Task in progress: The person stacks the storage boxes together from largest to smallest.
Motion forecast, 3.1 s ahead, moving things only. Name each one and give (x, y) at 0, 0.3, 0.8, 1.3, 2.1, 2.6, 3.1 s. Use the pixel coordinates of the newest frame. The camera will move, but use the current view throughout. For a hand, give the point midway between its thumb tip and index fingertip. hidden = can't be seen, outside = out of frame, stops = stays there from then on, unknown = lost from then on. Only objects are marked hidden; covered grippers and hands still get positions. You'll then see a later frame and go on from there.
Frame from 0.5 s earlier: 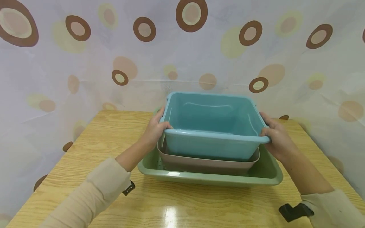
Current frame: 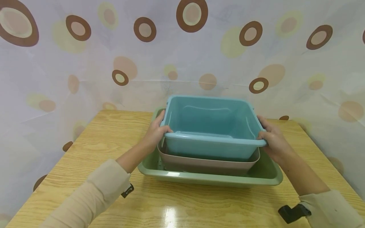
left hand: (173, 118) (172, 121) (172, 124) stops
right hand: (257, 126) (255, 128) (255, 130) (254, 131) stops

